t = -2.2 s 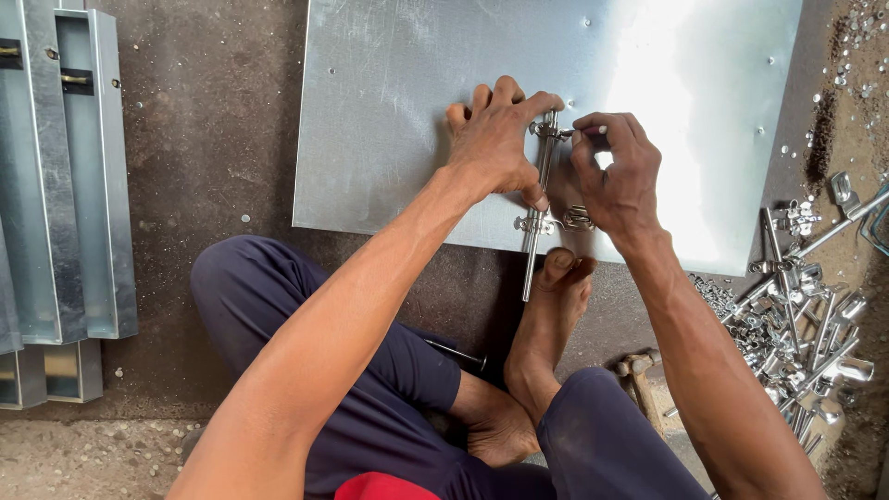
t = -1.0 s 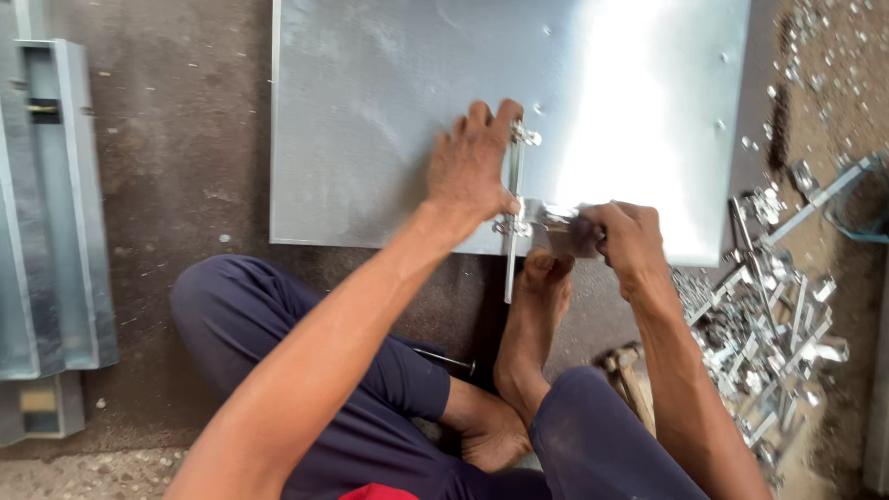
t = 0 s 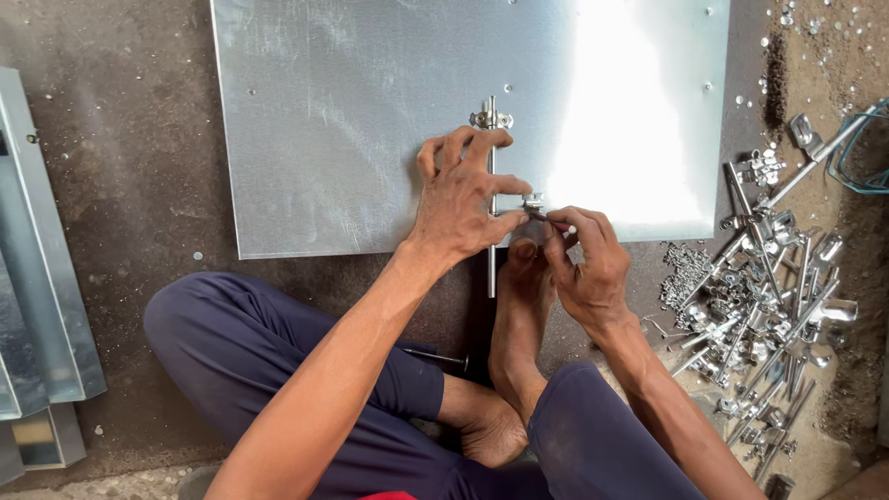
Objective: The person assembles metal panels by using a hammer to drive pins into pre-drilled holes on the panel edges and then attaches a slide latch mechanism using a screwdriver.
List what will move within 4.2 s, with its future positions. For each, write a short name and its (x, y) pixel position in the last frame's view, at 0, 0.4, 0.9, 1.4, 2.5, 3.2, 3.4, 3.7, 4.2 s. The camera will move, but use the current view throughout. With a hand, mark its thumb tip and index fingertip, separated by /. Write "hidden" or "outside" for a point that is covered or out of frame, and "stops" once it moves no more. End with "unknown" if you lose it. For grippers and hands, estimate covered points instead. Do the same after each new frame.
galvanized metal panel: (472, 108) (472, 108) (472, 108) (472, 108) (496, 120) (480, 123) (482, 133) stops
slide bolt latch with long rod: (492, 197) (490, 197) (490, 199) (455, 265) (395, 333) stops
dark red marking pen: (554, 221) (560, 212) (615, 240) (570, 234) (593, 281) stops
small chrome bolt keeper bracket: (532, 201) (531, 202) (608, 265) stops
wooden-handled ball-peen hammer: (623, 381) (623, 381) (623, 381) (623, 381) (623, 381) (623, 381) (623, 381) (625, 395) (597, 317)
flat-headed steel punch: (438, 357) (438, 357) (438, 357) (438, 357) (438, 357) (438, 357) (423, 337) (399, 303) (481, 218)
left hand: (524, 225)/(522, 203) (520, 225)/(519, 204) (523, 223)/(517, 162) (448, 294)/(492, 262) (362, 238)/(379, 242) (362, 262)/(382, 259) (402, 348)/(403, 320) (407, 318)/(411, 316) (486, 231)/(484, 218)
right hand: (548, 230)/(555, 214) (551, 218)/(558, 206) (583, 243)/(595, 213) (557, 243)/(574, 223) (688, 238)/(680, 256) (640, 252)/(634, 255) (615, 322)/(625, 311) (624, 429)/(645, 415) (631, 402)/(626, 375)

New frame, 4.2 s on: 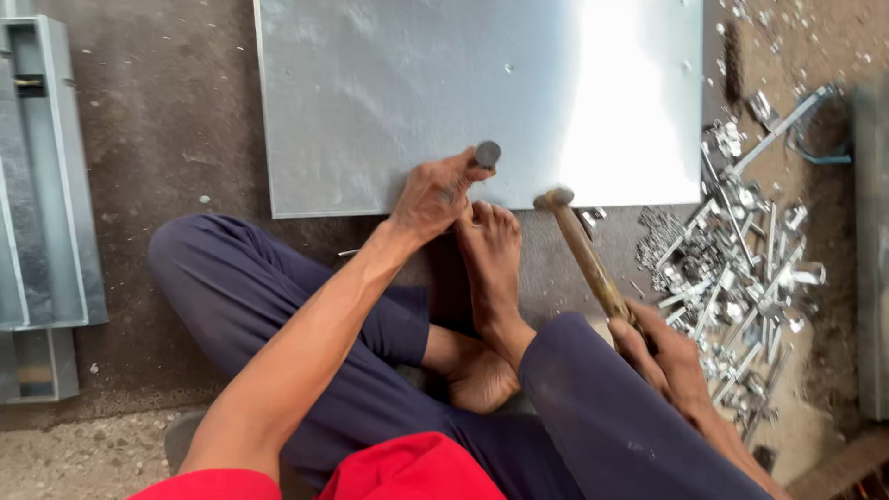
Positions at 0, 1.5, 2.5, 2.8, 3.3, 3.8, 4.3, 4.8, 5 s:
wooden-handled ball-peen hammer: (589, 264) (645, 246) (596, 253) (612, 254) (588, 228) (608, 232) (632, 197) (643, 238) (643, 244)
flat-headed steel punch: (479, 164) (506, 169) (511, 173) (475, 175) (460, 109) (538, 147) (540, 143) (547, 153) (543, 157)
left hand: (484, 175)/(482, 165) (514, 180)/(506, 174) (511, 183)/(513, 172) (479, 185)/(484, 169) (489, 137)/(499, 143) (542, 157)/(540, 151) (548, 155)/(543, 150) (544, 162)/(546, 147) (549, 166)/(542, 159)
right hand: (622, 335)/(617, 315) (664, 327)/(651, 297) (612, 313)/(608, 293) (628, 323)/(628, 292) (601, 293)/(599, 280) (622, 290)/(610, 295) (666, 288)/(649, 287) (652, 316)/(642, 290) (656, 319)/(646, 298)

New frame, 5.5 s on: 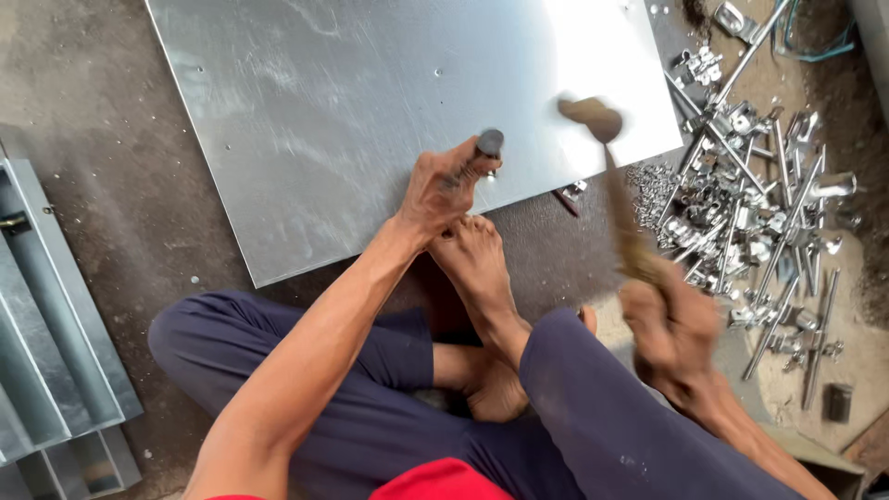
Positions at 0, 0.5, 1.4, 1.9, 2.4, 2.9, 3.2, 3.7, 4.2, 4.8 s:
galvanized metal panel: (410, 86) (410, 86) (410, 86) (410, 86) (410, 86) (410, 86) (410, 86) (410, 86) (427, 122) (415, 95)
wooden-handled ball-peen hammer: (620, 201) (676, 102) (450, 191) (526, 103) (467, 159) (525, 112) (511, 128) (593, 325) (565, 336) (565, 336)
flat-headed steel punch: (483, 151) (206, 187) (356, 106) (419, 127) (413, 126) (439, 119) (442, 105) (398, 293) (423, 340) (423, 340)
left hand: (494, 162)/(493, 145) (251, 178)/(257, 179) (376, 120)/(378, 110) (426, 134)/(422, 124) (417, 128)/(421, 123) (448, 128)/(444, 115) (454, 121)/(453, 108) (398, 314)/(397, 307) (364, 295)/(369, 279) (390, 340)/(388, 301)
right hand: (641, 281)/(632, 257) (644, 183)/(661, 202) (514, 247)/(521, 211) (591, 223)/(585, 230) (539, 240)/(544, 224) (602, 228)/(596, 223) (580, 223)/(583, 195) (634, 374)/(637, 348) (572, 256)/(570, 231) (653, 223)/(657, 213)

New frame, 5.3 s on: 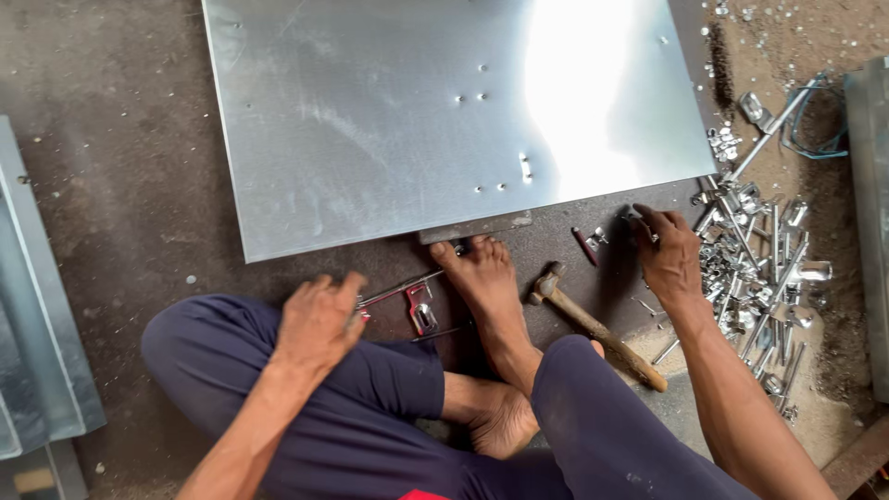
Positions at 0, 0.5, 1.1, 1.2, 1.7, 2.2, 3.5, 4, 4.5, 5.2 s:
galvanized metal panel: (453, 90) (453, 90) (453, 90) (453, 90) (453, 90) (453, 90) (618, 43) (418, 55) (387, 22) (380, 101)
slide bolt latch with long rod: (400, 287) (365, 302) stops
small chrome loop staple: (455, 258) (453, 260) (467, 246) (470, 251) (486, 256) (474, 184) hidden hidden hidden hidden
rectangular steel anvil block: (475, 228) (475, 228) (475, 228) (475, 228) (475, 228) (475, 228) hidden hidden (476, 166) hidden
left hand: (358, 315)/(356, 283) (452, 273)/(456, 259) (464, 268)/(465, 245) (461, 270)/(465, 250) (467, 271)/(470, 248) (454, 178)/(456, 178) (490, 219)/(490, 206) (448, 198)/(459, 198) (423, 150)/(432, 156) (437, 259)/(431, 254)
right hand: (640, 226)/(640, 212) (523, 262)/(527, 258) (479, 265)/(480, 258) (489, 265)/(489, 256) (493, 253)/(488, 239) (491, 180)/(491, 172) (686, 133)/(686, 119) (523, 219)/(492, 209) (438, 192)/(475, 159) (558, 234)/(561, 239)

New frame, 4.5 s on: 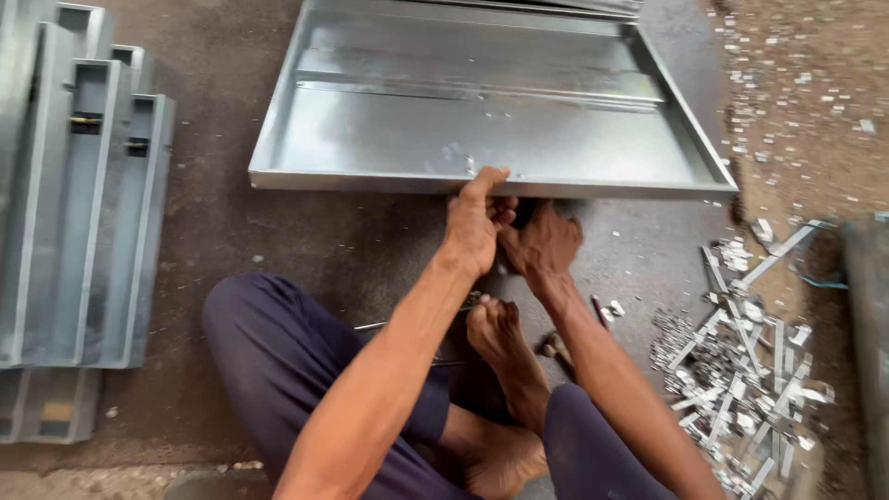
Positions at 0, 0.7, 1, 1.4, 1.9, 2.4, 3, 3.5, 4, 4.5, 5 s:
galvanized metal panel: (483, 97) (459, 150) (464, 138) (462, 147) (472, 144) (477, 133) (518, 134) (535, 127) (542, 113) (548, 122) (604, 118)
small chrome bolt keeper bracket: (613, 310) (613, 310) (613, 310) (613, 310) (613, 310) (613, 310) (613, 310) (613, 310) (613, 310) (613, 310) (626, 298)
wooden-handled ball-peen hammer: (564, 361) (564, 361) (583, 356) (560, 302) (662, 267) (562, 275) (665, 184) (598, 251) (600, 233) (600, 327) (642, 351)
rectangular steel anvil block: (528, 211) hidden hidden hidden hidden hidden (529, 235) stops
left hand: (497, 177)/(501, 185) (485, 272)/(480, 269) (489, 265)/(478, 245) (483, 261)/(467, 236) (487, 261)/(467, 231) (487, 262)/(472, 234) (517, 241)/(514, 248) (501, 231)/(486, 212) (497, 231)/(485, 208) (501, 229)/(487, 223) (630, 289)/(651, 286)
right hand: (495, 223)/(528, 207) (589, 281)/(590, 289) (514, 308)/(509, 281) (557, 344)/(562, 333) (569, 329)/(579, 327) (582, 324)/(587, 338) (618, 242)/(629, 246) (592, 323)/(581, 322) (585, 310)/(579, 311) (597, 380)/(604, 387) (670, 304)/(678, 287)

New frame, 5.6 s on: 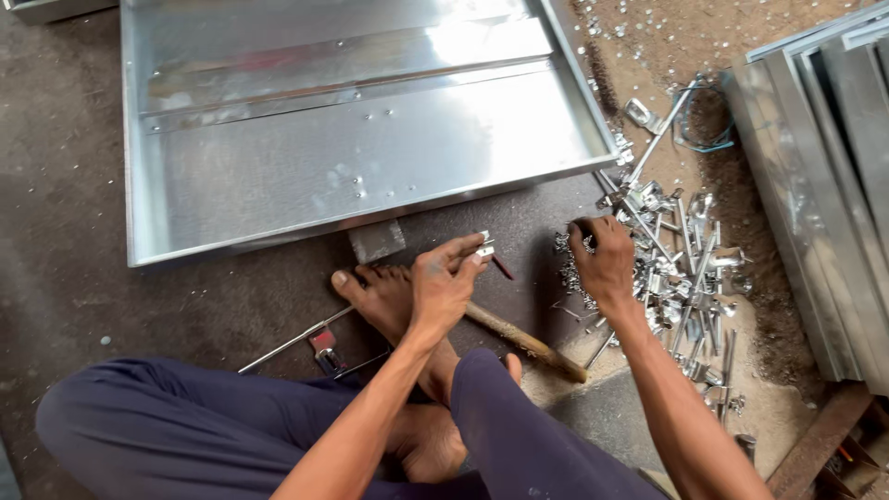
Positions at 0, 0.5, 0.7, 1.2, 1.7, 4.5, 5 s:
galvanized metal panel: (358, 114) (358, 114) (358, 114) (358, 114) (358, 114) hidden (364, 2)
small chrome bolt keeper bracket: (483, 246) (495, 243) (484, 242) (461, 265) (452, 278) outside (365, 54)
left hand: (479, 253)/(482, 233) (491, 253)/(491, 229) (487, 257)/(483, 235) (453, 270)/(454, 243) (441, 282)/(447, 261) unknown
right hand: (567, 231)/(571, 226) (503, 263)/(506, 249) (522, 256)/(517, 247) (508, 250)/(505, 237) (487, 301)/(476, 285) outside (409, 95)/(398, 45)

